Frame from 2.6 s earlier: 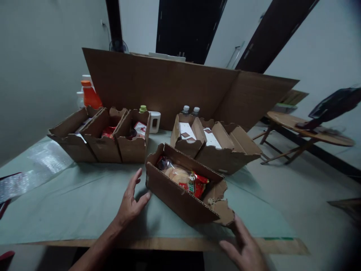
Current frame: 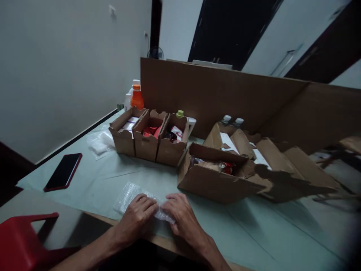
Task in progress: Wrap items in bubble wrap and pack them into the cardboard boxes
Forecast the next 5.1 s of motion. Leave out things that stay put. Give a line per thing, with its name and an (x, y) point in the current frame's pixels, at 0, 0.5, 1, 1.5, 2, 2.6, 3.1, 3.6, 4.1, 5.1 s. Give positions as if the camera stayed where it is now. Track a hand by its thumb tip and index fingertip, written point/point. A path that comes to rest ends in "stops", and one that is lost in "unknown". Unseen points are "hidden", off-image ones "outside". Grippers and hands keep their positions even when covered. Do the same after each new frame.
bubble wrap strip: (144, 203) (175, 216) (171, 216) (171, 214) (164, 216) (162, 197) (159, 195) (159, 199) (156, 206) (295, 195)
left hand: (150, 209)/(158, 208) (138, 221)/(153, 210) (151, 221)/(162, 210) (145, 203)/(147, 195) (156, 184)/(163, 170) (149, 213)/(153, 202) (150, 213)/(153, 196) (151, 207)/(154, 197) (149, 205)/(150, 196) (197, 178)/(205, 172)
right hand: (171, 216)/(159, 208) (219, 245)/(201, 227) (185, 230)/(177, 220) (192, 212)/(192, 207) (174, 246)/(167, 234) (177, 222)/(173, 208) (167, 214)/(160, 210) (167, 216)/(162, 208) (164, 216)/(159, 208) (295, 203)/(288, 195)

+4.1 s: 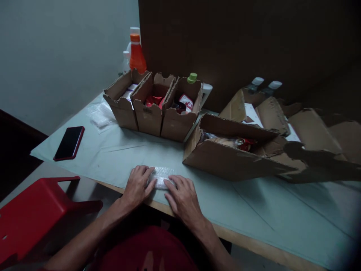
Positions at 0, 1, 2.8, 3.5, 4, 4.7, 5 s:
cardboard box with rice cracker packet: (232, 151) (234, 156) (237, 154) (233, 170) (233, 172) (198, 154) (202, 153)
bubble wrap strip: (161, 179) (338, 186) (232, 111) stops
left hand: (154, 178)/(156, 170) (209, 154)/(221, 148) (209, 157)/(218, 146) (194, 179)/(190, 160) (193, 182)/(187, 157) (182, 200)/(175, 175) (185, 204)/(179, 179)
right hand: (169, 188)/(164, 181) (356, 192)/(344, 181) (284, 157)/(272, 153) (256, 195)/(250, 190) (259, 192)/(255, 184) (230, 154)/(233, 141) (231, 151)/(227, 136)

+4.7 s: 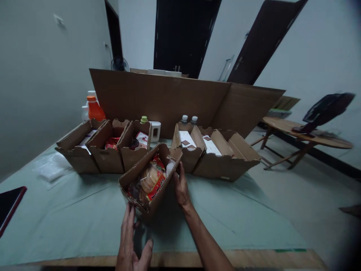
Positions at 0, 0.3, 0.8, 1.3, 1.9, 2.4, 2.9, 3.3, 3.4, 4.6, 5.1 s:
cardboard box with rice cracker packet: (151, 179) (152, 178) (162, 158) (165, 148) (166, 134) stops
cardboard box with maroon and white pouch: (136, 145) (136, 145) (136, 145) (136, 145) (136, 145) (135, 145) (156, 195) (167, 204) (167, 195) (179, 170) (179, 170)
left hand: (144, 234)/(132, 208) (149, 238)/(138, 210) (171, 204)/(161, 180) (177, 178)/(167, 161) (144, 195)/(146, 183) (119, 194)/(123, 188) (115, 198)/(112, 184) (129, 217)/(130, 193) (136, 207)/(136, 188) (82, 183)/(85, 174) (57, 150)/(55, 152)
right hand: (175, 172)/(178, 161) (173, 170)/(172, 158) (179, 171)/(170, 172) (179, 172)/(173, 172) (171, 172)/(168, 171) (144, 150)/(140, 149) (193, 194)/(189, 190) (195, 244)/(192, 216) (186, 223)/(184, 207) unknown

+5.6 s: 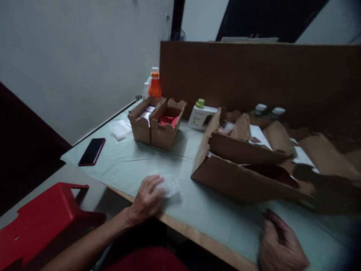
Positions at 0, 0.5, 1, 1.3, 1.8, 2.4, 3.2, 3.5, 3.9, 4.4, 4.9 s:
bubble wrap strip: (168, 187) (166, 190) (153, 185) (156, 193) (181, 192) (190, 193) (188, 200) (198, 210) (185, 200) (181, 186) (181, 177)
left hand: (158, 195)/(164, 194) (158, 199)/(158, 182) (125, 187)/(122, 169) (154, 201)/(150, 190) (140, 178)/(140, 183) (153, 189)/(161, 182) (150, 186)/(148, 178) (152, 181)/(152, 181) (177, 157)/(184, 146) (158, 219)/(171, 207) (170, 178)/(174, 168)
right hand: (269, 223)/(268, 212) (177, 195)/(178, 189) (177, 191)/(176, 194) (174, 196)/(173, 195) (227, 205)/(230, 201) (223, 214)/(218, 204) (238, 214)/(237, 209) (242, 236)/(238, 220) (183, 241)/(177, 223) (188, 232)/(177, 212) (186, 211)/(182, 193)

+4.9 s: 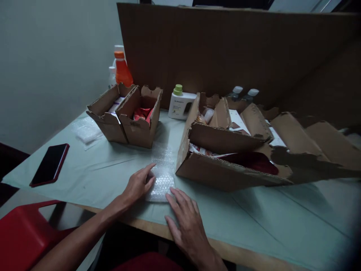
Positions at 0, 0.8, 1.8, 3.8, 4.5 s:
cardboard box with maroon and white pouch: (228, 160) (228, 160) (228, 160) (233, 169) (232, 169)
bubble wrap strip: (162, 177) (163, 187) (160, 193) hidden (208, 169)
left hand: (152, 177)/(156, 164) (149, 200)/(154, 187) (148, 209)/(156, 195) (187, 171)/(203, 172) (189, 172)/(202, 174)
right hand: (171, 211)/(165, 194) (173, 211)/(169, 199) (167, 215)/(162, 206) unknown

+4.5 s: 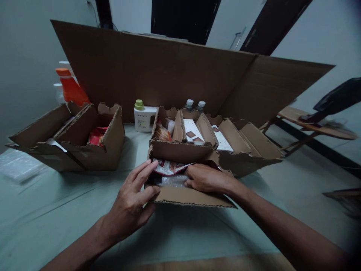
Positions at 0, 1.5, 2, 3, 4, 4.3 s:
cardboard box with rice cracker packet: (166, 129) (166, 129) (166, 129) (166, 129) (166, 142) (163, 139)
cardboard box with maroon and white pouch: (189, 179) (161, 205) (132, 194) (129, 152) (135, 140) (133, 136)
bubble wrap strip: (173, 181) (131, 132) stops
left hand: (147, 195)/(159, 194) (132, 204)/(131, 180) (109, 203)/(108, 183) (121, 185)/(122, 172) (129, 161)/(126, 148) (126, 198)/(128, 179)

